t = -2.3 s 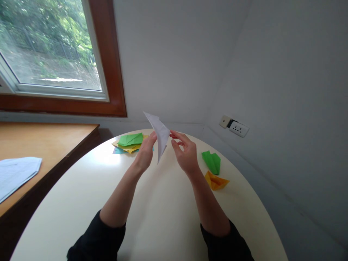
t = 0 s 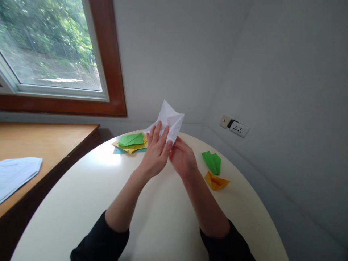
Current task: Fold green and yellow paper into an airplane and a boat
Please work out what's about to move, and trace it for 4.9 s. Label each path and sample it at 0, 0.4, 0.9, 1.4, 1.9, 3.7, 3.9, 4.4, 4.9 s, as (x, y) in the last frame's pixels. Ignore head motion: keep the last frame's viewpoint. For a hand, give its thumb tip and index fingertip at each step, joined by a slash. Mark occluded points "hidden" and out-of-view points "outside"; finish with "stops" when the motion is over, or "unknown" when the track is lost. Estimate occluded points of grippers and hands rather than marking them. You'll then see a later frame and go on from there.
white folded origami paper: (170, 122) (175, 123) (168, 125) (162, 127) (164, 130) (154, 128) (157, 129) (157, 130) (156, 133)
left hand: (170, 140)/(170, 126) (171, 141)/(173, 128) (172, 140)/(172, 124) (165, 134)/(165, 125) (164, 139)/(160, 127) unknown
right hand: (171, 140)/(167, 128) (177, 134)/(168, 127) (168, 139)/(168, 126) (163, 144)/(163, 126) (165, 145)/(164, 127) (161, 149)/(161, 129) (165, 146)/(161, 131) (167, 145)/(159, 134) (169, 146)/(157, 139)

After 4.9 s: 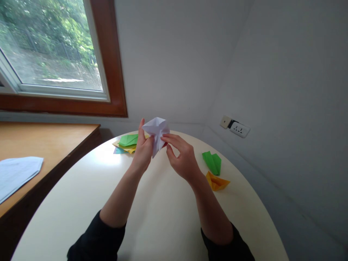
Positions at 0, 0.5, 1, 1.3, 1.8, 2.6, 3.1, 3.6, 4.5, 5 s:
white folded origami paper: (157, 133) (156, 132) (157, 133) (155, 131) (155, 131) (155, 131) (154, 131) (153, 131) (163, 134) (170, 142)
left hand: (154, 135)/(143, 119) (157, 135)/(148, 121) (156, 135)/(159, 129) (151, 135)/(156, 130) (143, 128)/(151, 128) (150, 130)/(152, 129) (161, 132)/(155, 129) (161, 133)/(153, 127) (166, 140)/(160, 122) (166, 144)/(165, 124)
right hand: (170, 146)/(158, 139) (170, 148)/(156, 141) (170, 147)/(158, 144) (170, 147)/(159, 144) (170, 143)/(166, 142) (169, 143)/(160, 134) (167, 142)/(161, 135) (162, 144)/(155, 134) (166, 140)/(166, 141) (170, 141)/(169, 132)

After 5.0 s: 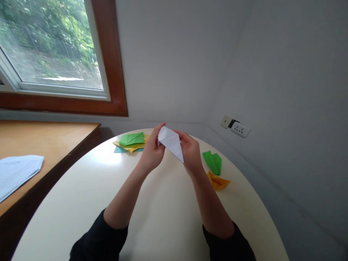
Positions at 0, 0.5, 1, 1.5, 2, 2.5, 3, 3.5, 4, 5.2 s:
left hand: (167, 143)/(166, 124) (167, 142)/(164, 122) (163, 135)/(167, 125) (157, 136)/(162, 132) (161, 139)/(168, 131) (164, 139)/(170, 131) (163, 138)/(169, 135) (155, 135)/(160, 134) (163, 139)/(168, 136) (169, 136)/(164, 123)
right hand: (171, 140)/(170, 131) (173, 141)/(172, 135) (175, 139)/(176, 130) (179, 140)/(173, 131) (181, 141)/(176, 135) (179, 143)/(175, 139) (187, 137)/(183, 135) (186, 136)/(183, 135) (181, 137)/(177, 131) (181, 135)/(180, 136)

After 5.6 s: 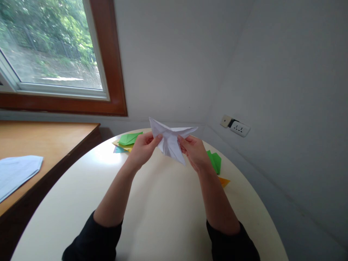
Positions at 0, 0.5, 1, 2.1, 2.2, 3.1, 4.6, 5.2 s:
white folded origami paper: (170, 140) (170, 140) (170, 144) (170, 152) (170, 152) (169, 150) (160, 148) (159, 146)
left hand: (165, 135)/(164, 143) (164, 136)/(162, 144) (166, 143)/(168, 143) (165, 145)/(164, 148) (165, 145)/(164, 148) (168, 141)/(167, 135) (158, 132)/(154, 130) (158, 131)/(153, 129)
right hand: (177, 136)/(176, 141) (178, 137)/(176, 136) (173, 141)/(173, 140) (169, 145)/(171, 142) (169, 144)/(170, 141) (170, 140)/(171, 136) (168, 146)/(167, 138) (167, 143)/(163, 141)

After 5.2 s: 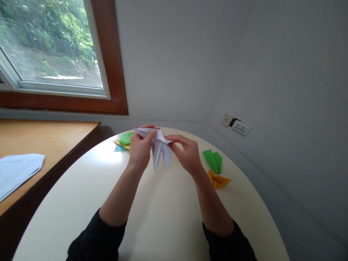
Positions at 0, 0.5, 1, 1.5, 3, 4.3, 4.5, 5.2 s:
white folded origami paper: (160, 145) (159, 147) (161, 148) (162, 148) (169, 158) (174, 155) (174, 156) (171, 156)
left hand: (158, 130)/(154, 127) (159, 133)/(158, 132) (166, 131)/(166, 127) (174, 138)/(172, 129) (166, 131)/(174, 131) (165, 136)/(166, 138) (163, 135)/(165, 137) (166, 137)/(166, 137)
right hand: (168, 142)/(164, 139) (168, 144)/(163, 143) (170, 143)/(166, 142) (171, 140)/(166, 140) (172, 143)/(175, 139) (183, 142)/(181, 146) (185, 146)/(183, 149) (178, 143)/(179, 145)

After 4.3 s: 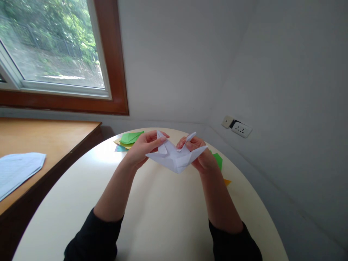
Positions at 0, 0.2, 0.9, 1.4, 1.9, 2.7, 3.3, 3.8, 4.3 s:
white folded origami paper: (176, 156) (176, 157) (173, 156) (171, 158) (166, 155) (159, 148) (158, 178) (158, 188) (160, 188)
left hand: (168, 137)/(168, 139) (166, 135)/(167, 138) (168, 138)/(167, 138) (174, 142)/(170, 144) (163, 131)/(159, 136) (146, 128)/(143, 133) (145, 171)/(144, 164) (154, 191)/(156, 192) (156, 193)/(156, 195)
right hand: (185, 143)/(183, 146) (187, 147)/(185, 149) (180, 143)/(181, 146) (173, 147)/(174, 147) (193, 130)/(186, 121) (169, 170)/(173, 129) (168, 184)/(168, 184) (164, 194)/(164, 191) (163, 194)/(166, 195)

